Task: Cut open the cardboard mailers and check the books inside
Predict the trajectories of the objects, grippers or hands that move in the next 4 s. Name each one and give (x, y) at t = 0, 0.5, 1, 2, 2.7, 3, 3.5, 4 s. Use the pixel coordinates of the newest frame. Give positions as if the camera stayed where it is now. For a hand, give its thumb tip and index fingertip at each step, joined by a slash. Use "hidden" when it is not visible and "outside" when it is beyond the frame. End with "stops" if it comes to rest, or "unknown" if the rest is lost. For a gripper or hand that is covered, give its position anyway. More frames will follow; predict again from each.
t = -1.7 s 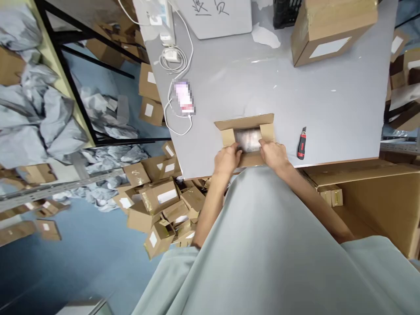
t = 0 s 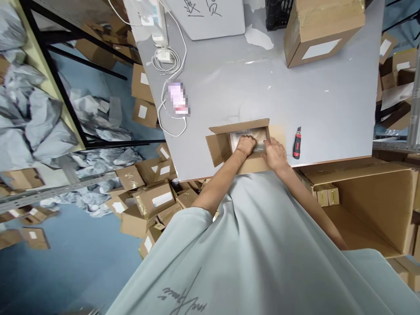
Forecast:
green and yellow paperback book: hidden hidden hidden hidden hidden (239, 152) (232, 151) (225, 156)
translucent white protective sleeve: (249, 140) (248, 140) (247, 139) (247, 139) (245, 140) (237, 153) (227, 156) (218, 161)
left hand: (251, 148)/(252, 145) (247, 147)/(247, 145) (248, 148)/(249, 147) (246, 142)/(251, 143) (242, 137)/(246, 135) (229, 141)/(233, 140) (212, 153)/(220, 145) (198, 164)/(211, 156)
right hand: (264, 154)/(264, 145) (264, 149)/(264, 141) (265, 149)/(265, 141) (263, 146)/(266, 141) (258, 141)/(254, 137) (262, 148)/(251, 142) (269, 144)/(283, 120) (255, 148)/(238, 146)

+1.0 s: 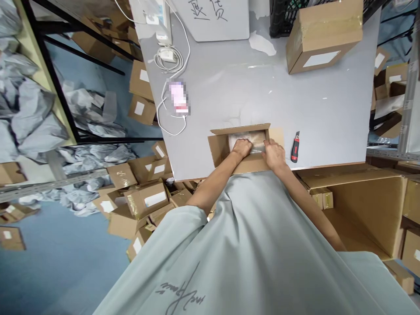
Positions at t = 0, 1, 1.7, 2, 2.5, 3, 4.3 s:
green and yellow paperback book: hidden hidden hidden (240, 154) (234, 153) (227, 157) (246, 149)
translucent white protective sleeve: (247, 142) (247, 141) (246, 143) (237, 155) (230, 157) (220, 162) (250, 152)
left hand: (248, 150)/(249, 149) (246, 145)/(251, 145) (242, 139)/(246, 137) (231, 143)/(235, 142) (215, 154)/(222, 147) (201, 164)/(213, 157) (230, 155)/(228, 152)
right hand: (264, 152)/(265, 144) (263, 149)/(266, 144) (259, 144)/(255, 140) (263, 151)/(251, 145) (271, 148)/(285, 125) (257, 151)/(240, 149) (279, 144)/(275, 148)

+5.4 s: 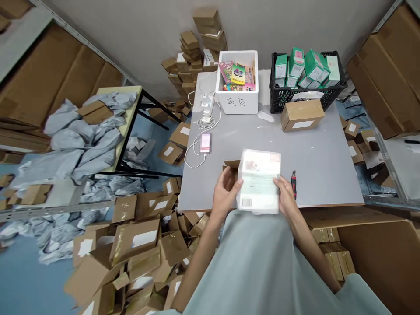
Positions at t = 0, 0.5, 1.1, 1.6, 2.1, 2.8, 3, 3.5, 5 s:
green and yellow paperback book: (259, 181) (263, 184) (248, 185) (221, 185) (230, 186) (260, 187) (262, 188) (255, 192) (262, 186)
translucent white protective sleeve: (259, 181) (264, 185) (285, 174) (253, 169) (250, 178) (238, 184) (238, 184) (238, 184) hidden
left hand: (242, 178)/(237, 170) (248, 186)/(256, 185) (238, 188)/(239, 187) (212, 189)/(211, 190) (223, 189)/(223, 190) (233, 190)/(233, 192) (236, 191)/(236, 192) (257, 205)/(247, 183) (242, 201)/(244, 200)
right hand: (273, 177)/(267, 176) (277, 179)/(275, 177) (299, 171)/(298, 169) (250, 177)/(245, 178) (250, 174)/(247, 169) (272, 183)/(259, 186) (275, 186)/(262, 188) (261, 196)/(249, 187) (287, 181)/(274, 185)

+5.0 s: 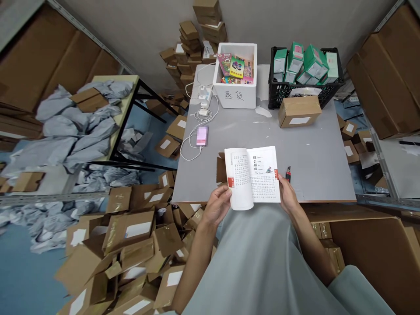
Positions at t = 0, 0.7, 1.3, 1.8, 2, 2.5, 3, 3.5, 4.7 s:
green and yellow paperback book: (253, 177) (252, 178) (253, 178) (252, 179) (253, 179) (253, 178) (254, 179) (253, 179) (245, 181)
right hand: (278, 172)/(266, 176) (276, 175)/(264, 177) (277, 176)/(266, 179) (275, 177)/(264, 179) (276, 176)/(264, 179) (276, 176)/(265, 179) (278, 177)/(266, 179) (277, 177)/(266, 181) (268, 179)/(257, 183)

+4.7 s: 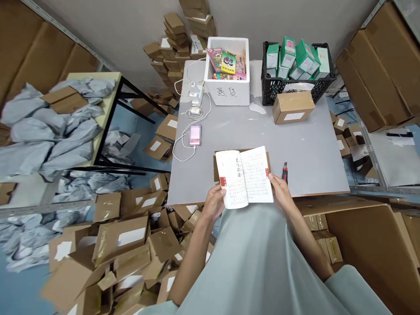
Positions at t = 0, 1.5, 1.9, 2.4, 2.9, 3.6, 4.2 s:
green and yellow paperback book: (244, 178) (249, 169) (249, 171) (255, 171) (263, 172) (242, 176) (247, 173)
left hand: (228, 189)/(232, 187) (231, 176)/(232, 180) (232, 179)/(235, 181) (243, 183)/(242, 191) (259, 191)/(262, 181) (246, 186)/(245, 174) (226, 180)/(233, 177)
right hand: (267, 174)/(257, 179) (269, 168)/(257, 168) (268, 170)/(257, 170) (267, 172)/(259, 172) (265, 174)/(259, 172) (240, 201)/(241, 173) (268, 177)/(261, 168)

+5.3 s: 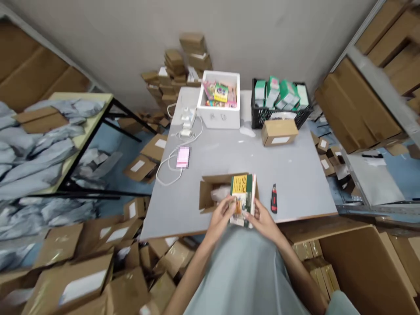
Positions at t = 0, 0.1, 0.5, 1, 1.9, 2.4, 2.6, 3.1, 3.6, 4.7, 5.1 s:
small cardboard mailer box: (226, 192) (226, 192) (226, 192) (226, 192) (226, 192) (226, 192) (226, 192) (218, 193) (120, 229) outside hidden
green and yellow paperback book: (242, 199) (242, 200) (246, 190) (241, 186) (233, 158) (222, 93) stops
left hand: (237, 205)/(236, 198) (232, 201)/(232, 196) (232, 190)/(234, 189) (219, 182)/(225, 184) (209, 161)/(208, 152) (183, 149)/(181, 144) (183, 188)/(190, 192) (200, 201)/(201, 200) (88, 259)/(103, 247) outside (65, 277)/(89, 262)
right hand: (245, 212)/(243, 196) (251, 205)/(247, 192) (253, 197)/(252, 183) (248, 191)/(247, 176) (235, 158)/(239, 151) (246, 143)/(248, 142) (263, 176)/(264, 179) (237, 197)/(239, 192) (150, 222)/(165, 210) outside/(52, 304) (175, 210)/(182, 207)

